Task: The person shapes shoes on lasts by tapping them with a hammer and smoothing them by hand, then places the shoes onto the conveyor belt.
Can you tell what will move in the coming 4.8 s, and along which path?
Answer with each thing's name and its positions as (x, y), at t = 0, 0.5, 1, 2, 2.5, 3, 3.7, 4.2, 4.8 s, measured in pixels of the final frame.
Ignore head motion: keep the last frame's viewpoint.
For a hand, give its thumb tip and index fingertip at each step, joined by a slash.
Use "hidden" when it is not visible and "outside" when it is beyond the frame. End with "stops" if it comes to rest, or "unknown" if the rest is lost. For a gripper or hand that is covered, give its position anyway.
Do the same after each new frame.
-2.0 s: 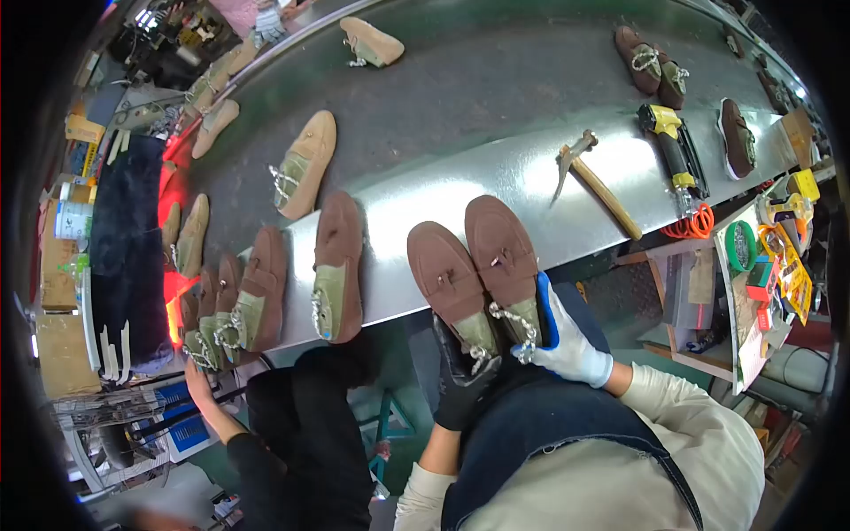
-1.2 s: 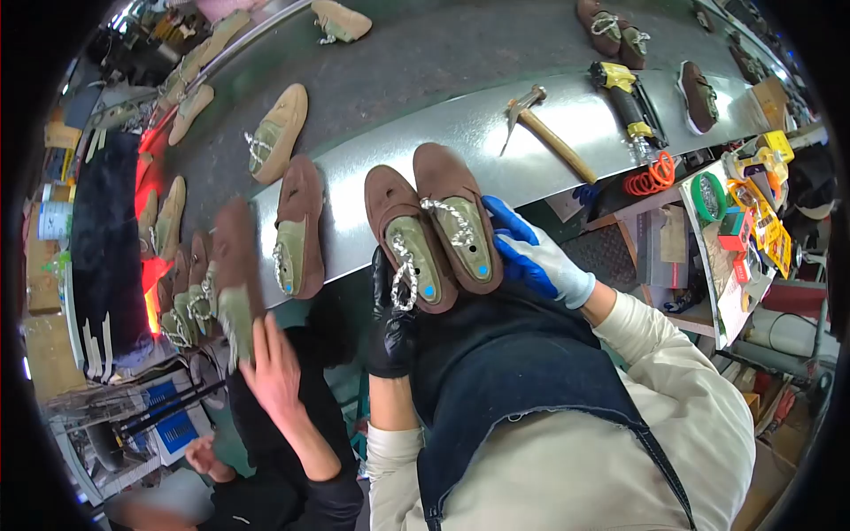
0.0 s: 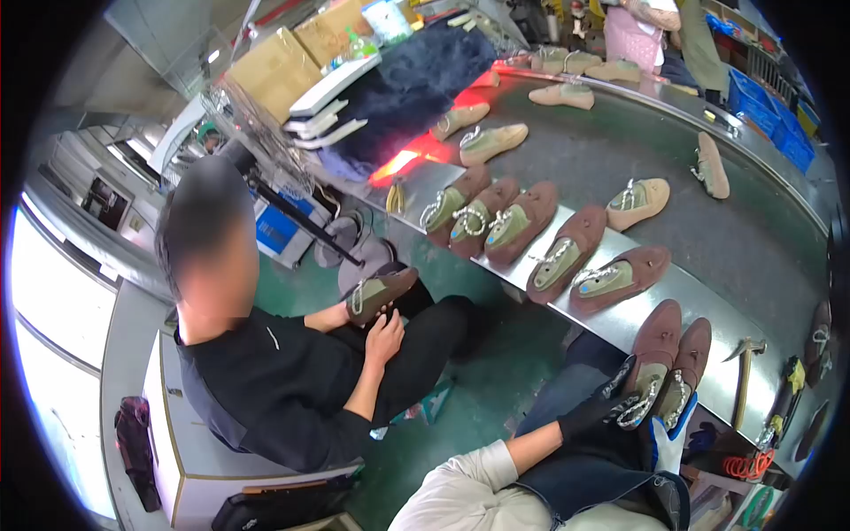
brown tassel loafer: (651, 358) (647, 361) (646, 363) (633, 343) (644, 372) (648, 376) (648, 374) (647, 408) (646, 425)
brown tassel loafer: (685, 372) (686, 374) (684, 376) (683, 334) (699, 348) stops
left hand: (631, 392)/(631, 353) (629, 399)/(631, 361) (627, 402)/(630, 366) (631, 410)/(616, 359) (627, 427)/(622, 374) (617, 400)/(628, 369) (613, 407)/(624, 378) (646, 361)/(657, 348) (667, 383)/(670, 383)
right hand: (656, 419)/(691, 386) (657, 425)/(690, 397) (653, 425)/(687, 395) (694, 390)/(709, 366) (657, 400)/(653, 387) (656, 404)/(653, 388) (628, 428)/(649, 395) (618, 469)/(653, 422) (621, 468)/(653, 435)

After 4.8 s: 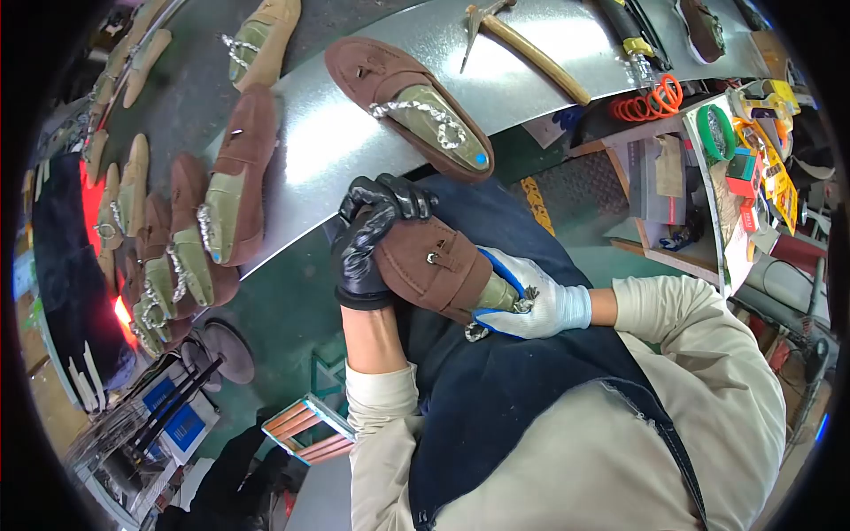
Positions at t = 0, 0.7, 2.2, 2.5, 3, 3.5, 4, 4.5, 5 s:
brown tassel loafer: (438, 268) (379, 270) (382, 250) (357, 256) (352, 252) (355, 254) (353, 240) (329, 127) (331, 130)
brown tassel loafer: (409, 106) (409, 106) (409, 106) (409, 106) (409, 106) (409, 106) (409, 106) (402, 87) (401, 95)
wooden-handled hammer: (526, 48) (526, 48) (528, 49) (520, 35) (376, 153) (373, 158) (495, 59) (529, 61) (529, 61)
left hand: (387, 214)/(392, 206) (352, 282)/(346, 245) (448, 296)/(364, 270) (409, 309)/(338, 277) (403, 294)/(334, 275) (407, 301)/(335, 282) (400, 296)/(332, 275) (367, 181)/(330, 166) (379, 195)/(338, 170)
right hand: (485, 314)/(474, 248) (433, 297)/(390, 196) (528, 106)/(536, 67) (549, 58)/(556, 37) (376, 214)/(359, 193) (415, 220)/(406, 191) (524, 97)/(517, 57) (421, 158)/(458, 103) (411, 172)/(454, 105)

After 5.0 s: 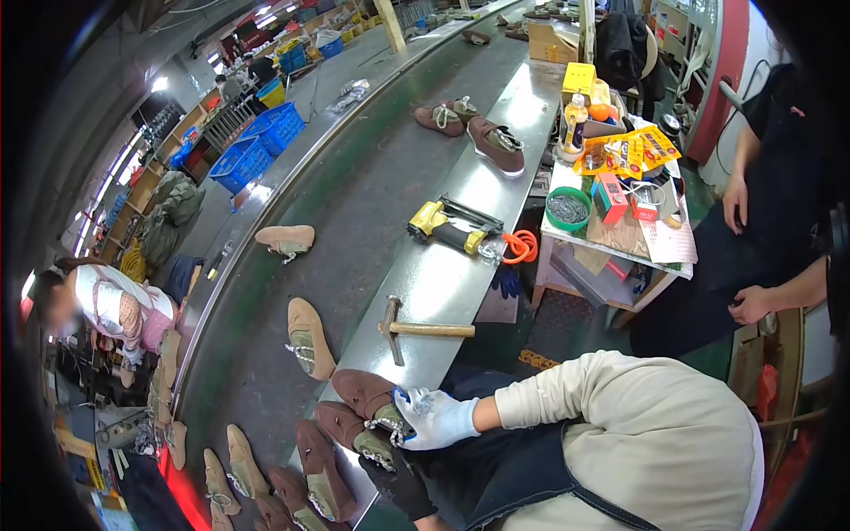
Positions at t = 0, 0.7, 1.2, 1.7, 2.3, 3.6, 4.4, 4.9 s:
brown tassel loafer: (352, 433) (355, 436) (352, 434) (350, 434) (388, 449) (380, 456) (387, 474) (388, 455)
brown tassel loafer: (372, 402) (370, 401) (371, 399) (370, 399) (400, 414) (393, 425) (385, 447) (399, 419)
left hand: (397, 452)/(369, 450) (388, 454)/(362, 456) (394, 453)/(369, 453) (390, 449)/(364, 449) (449, 470)/(404, 476) (437, 464)/(386, 471) (454, 470)/(409, 475) (448, 467)/(402, 468)
right hand: (401, 435)/(399, 389) (400, 436)/(401, 394) (400, 436)/(401, 391) (397, 434)/(399, 388) (448, 460)/(426, 408) (446, 455)/(417, 410) (439, 469)/(409, 415) (452, 461)/(427, 404)

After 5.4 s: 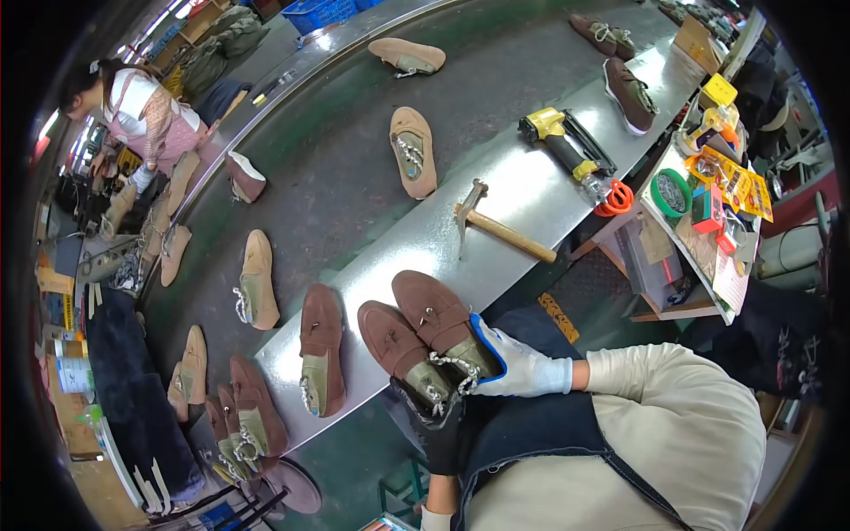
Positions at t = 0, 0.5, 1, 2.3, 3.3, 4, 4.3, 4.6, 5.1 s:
brown tassel loafer: (402, 356) (400, 353) (385, 351) (306, 226) (306, 226) (306, 226) (297, 215) (324, 169) (361, 153)
brown tassel loafer: (442, 327) (441, 318) (431, 309) (482, 366) (428, 335) (412, 259) (337, 163) (396, 123) (396, 123)
tan suede loafer: (413, 153) (413, 153) (413, 153) (413, 153) (413, 153) (413, 153) (413, 153) (413, 153) (448, 103)
tan suede loafer: (258, 279) (258, 279) (258, 279) (258, 279) (258, 279) (258, 279) (258, 279) (258, 279) (290, 231)
left hand: (458, 393)/(401, 376) (460, 396)/(397, 380) (459, 393)/(386, 379) (437, 330)/(450, 323) (395, 335)/(424, 304) (360, 274)/(355, 253) (338, 237)/(305, 233) (375, 211)/(349, 191) (288, 251)/(266, 251)
right hand: (477, 388)/(479, 314) (486, 385)/(481, 309) (481, 385)/(466, 304) (518, 408)/(506, 355) (503, 375)/(470, 318) (425, 288)/(414, 236) (349, 181)/(371, 170) (413, 154)/(432, 131) (450, 102)/(451, 104)

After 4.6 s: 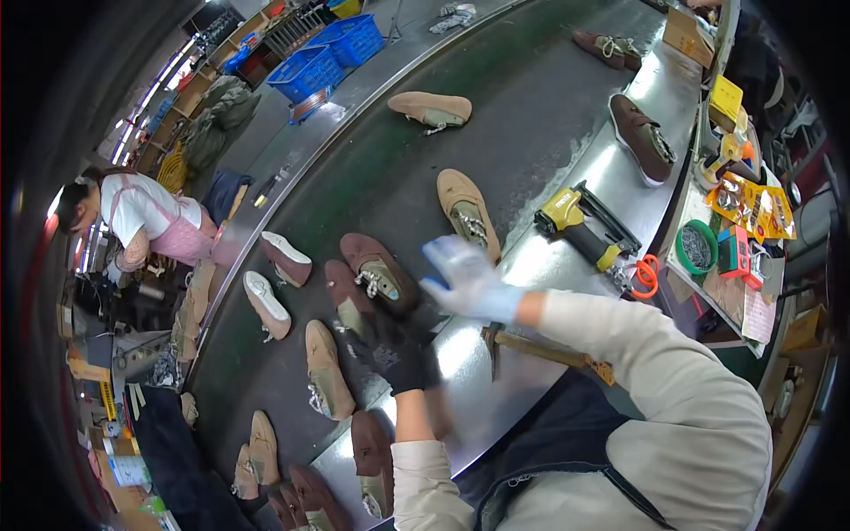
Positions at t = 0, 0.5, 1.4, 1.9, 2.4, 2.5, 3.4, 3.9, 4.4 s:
brown tassel loafer: (347, 297) (379, 272) stops
brown tassel loafer: (373, 462) (373, 462) (373, 462) (373, 462) (373, 462) (373, 462) (380, 445) (408, 436) (466, 442)
tan suede loafer: (467, 215) (465, 213) (248, 336) (248, 336) (248, 336) (248, 336) (248, 336) hidden hidden
tan suede loafer: (327, 369) (330, 357) (250, 383) (261, 371) stops
tan suede loafer: (430, 109) (430, 109) (430, 109) (418, 94) (449, 97) (450, 95) (436, 153) stops
tan suede loafer: (267, 304) (267, 304) (267, 304) (267, 304) (286, 264) (288, 264) (306, 314) stops
left hand: (406, 328)/(376, 313) (329, 374)/(308, 373) (240, 381)/(237, 380) (300, 260)/(291, 263) (307, 276)/(289, 282) (319, 285)/(301, 291) (385, 494)/(349, 492) (443, 487)/(402, 492) (467, 504)/(438, 483)
right hand: (434, 269)/(448, 236) (462, 220)/(463, 209) (344, 190)/(333, 175) (417, 123)/(420, 120) (442, 101)/(470, 105) (434, 103)/(464, 101) (393, 367)/(379, 338) (419, 496)/(409, 464) (500, 512)/(470, 462)

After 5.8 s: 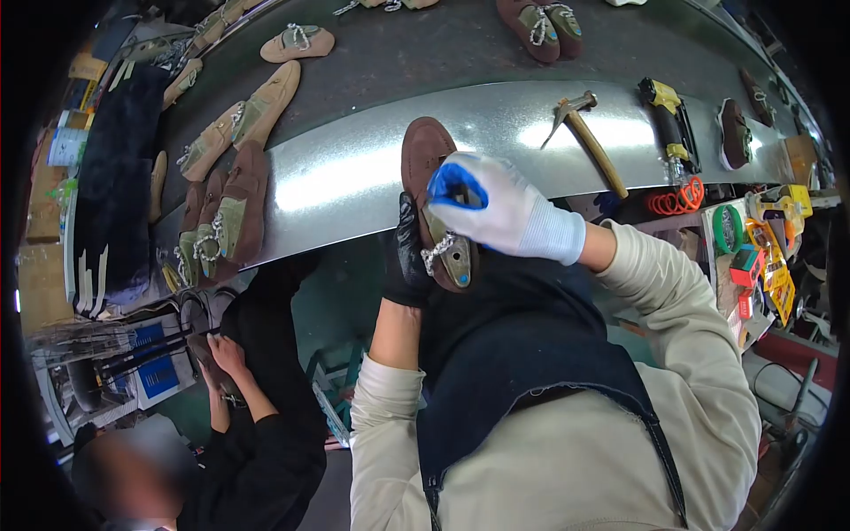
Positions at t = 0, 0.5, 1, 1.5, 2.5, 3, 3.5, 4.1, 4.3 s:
brown tassel loafer: (436, 199) (435, 193) (433, 201) (447, 204) (424, 138) stops
brown tassel loafer: (242, 204) (242, 204) (242, 204) (242, 204) (256, 196) (308, 206) (382, 192) (504, 180) (532, 191)
left hand: (421, 214)/(427, 190) (414, 197)/(429, 177) (472, 214)/(471, 163) (465, 244)/(456, 207) (248, 231)/(220, 229) (287, 245)/(289, 218) (357, 271)/(367, 232) (552, 286)/(527, 224) (533, 217)/(523, 167)
right hand: (436, 218)/(441, 200) (497, 179)/(488, 168) (444, 250)/(405, 196) (480, 275)/(454, 209) (439, 166)/(454, 156) (516, 160)/(520, 134) (590, 168)/(609, 126) (526, 289)/(581, 171) (546, 284)/(588, 188)

